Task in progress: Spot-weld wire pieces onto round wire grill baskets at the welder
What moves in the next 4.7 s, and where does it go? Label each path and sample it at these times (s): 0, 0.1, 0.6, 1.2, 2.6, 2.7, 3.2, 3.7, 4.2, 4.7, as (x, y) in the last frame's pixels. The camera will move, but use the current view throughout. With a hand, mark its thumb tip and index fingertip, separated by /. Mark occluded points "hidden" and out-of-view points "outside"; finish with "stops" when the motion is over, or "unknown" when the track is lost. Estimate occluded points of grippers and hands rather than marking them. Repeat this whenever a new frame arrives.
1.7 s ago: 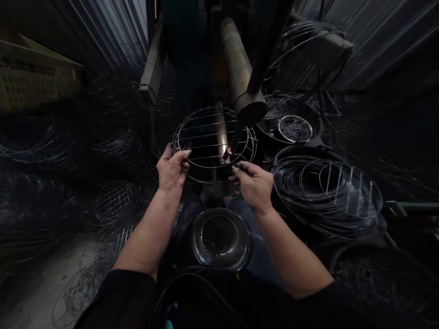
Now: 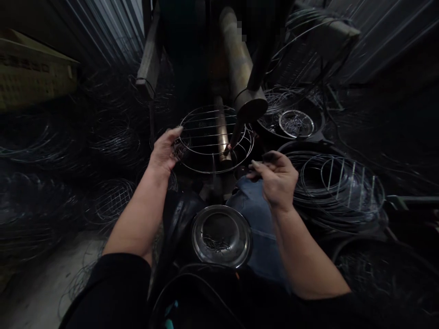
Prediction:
left hand: (183, 128)/(177, 127) (185, 128)/(178, 123) (182, 143)/(171, 132) (186, 144)/(177, 133) (188, 138)/(179, 130) (189, 138)/(181, 132) (187, 125)/(181, 117) (184, 152)/(173, 142) (188, 150)/(176, 136) (188, 144)/(176, 132)
right hand: (248, 161)/(256, 157) (245, 168)/(255, 165) (236, 170)/(239, 166) (230, 163)/(232, 161) (232, 157)/(232, 157) (232, 157)/(231, 159) (251, 174)/(254, 169) (238, 170)/(239, 165) (229, 164)/(228, 163) (231, 157)/(231, 157)

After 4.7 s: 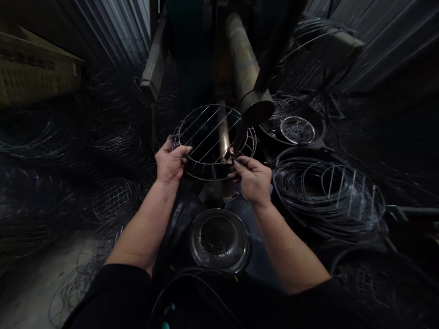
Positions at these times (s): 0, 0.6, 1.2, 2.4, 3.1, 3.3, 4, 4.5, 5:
right hand: (234, 161)/(233, 160) (233, 162)/(233, 159) (233, 162)/(232, 160) (219, 250)/(215, 251) (233, 173)/(231, 169) (228, 172)/(226, 169) (230, 163)/(229, 163) stops

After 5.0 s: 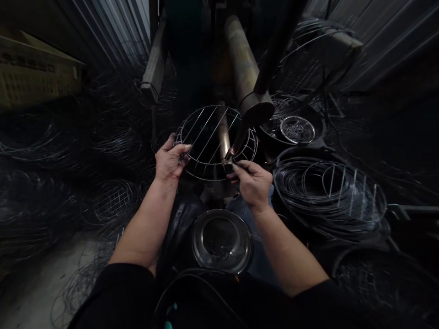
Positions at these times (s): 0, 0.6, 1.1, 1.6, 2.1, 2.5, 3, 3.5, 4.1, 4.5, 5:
round wire grill basket: (217, 143) (218, 142) (218, 143) (220, 144) (220, 144) (219, 144) (214, 144) (215, 165) (210, 175) (208, 174) (209, 169)
left hand: (190, 145)/(177, 131) (191, 143)/(178, 131) (190, 143)/(177, 131) (190, 142)/(179, 130) (190, 142)/(179, 130) (191, 143)/(179, 131) (188, 146)/(176, 136) (188, 176)/(180, 166) (183, 191)/(184, 189) (184, 192)/(184, 190) (183, 181)/(181, 165)
right hand: (233, 164)/(233, 164) (235, 159)/(232, 159) (235, 167)/(230, 164) (235, 167)/(232, 165) (235, 166)/(232, 165) (234, 166)/(232, 165) (248, 175)/(248, 170) (240, 192)/(241, 187) (235, 226)/(229, 213) (237, 228)/(231, 212) (232, 226)/(229, 209)

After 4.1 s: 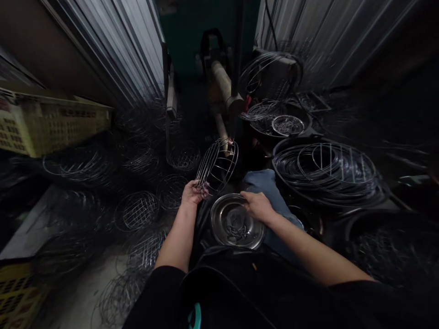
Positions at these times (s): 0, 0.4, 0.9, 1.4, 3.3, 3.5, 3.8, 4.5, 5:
round wire grill basket: (217, 166) (216, 166) (217, 164) (219, 165) (215, 163) (214, 164) (197, 169) (226, 169) (227, 163)
left hand: (199, 181)/(199, 181) (199, 182)/(199, 181) (197, 175)/(194, 164) (198, 174)/(196, 160) (212, 178)/(220, 181) unknown
right hand: (245, 204)/(238, 196) (246, 205)/(240, 194) (242, 205)/(238, 193) (244, 205)/(239, 194) (230, 194)/(224, 185) (220, 193)/(217, 179) (219, 188)/(214, 188) (233, 178)/(227, 181) (247, 171)/(245, 164)

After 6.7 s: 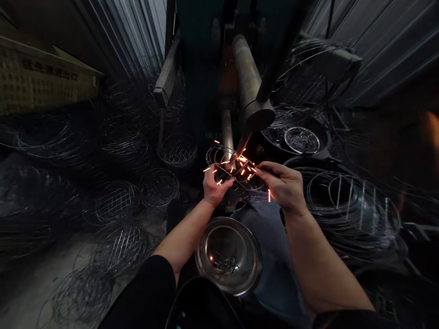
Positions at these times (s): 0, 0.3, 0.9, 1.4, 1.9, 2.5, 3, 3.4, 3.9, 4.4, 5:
round wire grill basket: (237, 174) (240, 175) (233, 171) (233, 171) (226, 173) (231, 186) (238, 182) (237, 176) stops
left hand: (232, 178)/(218, 164) (233, 180)/(218, 167) (229, 177)/(214, 169) (227, 176)/(215, 170) (219, 176)/(212, 167) (228, 176)/(223, 175) (230, 171)/(230, 168) (234, 161)/(232, 158) (225, 166)/(221, 164) (232, 188)/(229, 175) (226, 177)/(217, 172)
right hand: (256, 170)/(256, 167) (257, 174)/(257, 171) (246, 158)/(241, 156) (254, 168)/(254, 167) (251, 169)/(250, 168) (250, 182)/(246, 183) (253, 181)/(249, 183) (255, 172)/(252, 175) (256, 173)/(254, 174) (265, 203)/(264, 196) (264, 182)/(261, 180)

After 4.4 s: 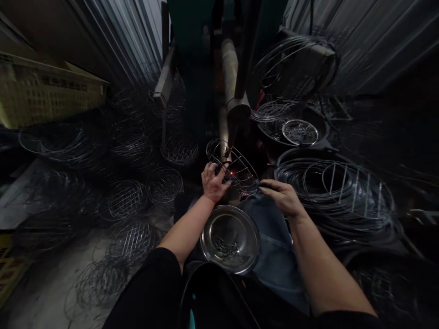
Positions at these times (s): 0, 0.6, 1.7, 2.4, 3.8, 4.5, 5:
left hand: (230, 180)/(226, 167) (224, 169)/(216, 166) (225, 168)/(219, 166) (225, 171)/(222, 171) (222, 169)/(224, 171) (234, 181)/(226, 167) (229, 178)/(224, 165)
right hand: (259, 190)/(258, 184) (256, 171)/(254, 169) (252, 159)/(250, 158) (249, 163)/(249, 163) (240, 151)/(244, 153) (255, 171)/(254, 171) (249, 163)/(248, 164)

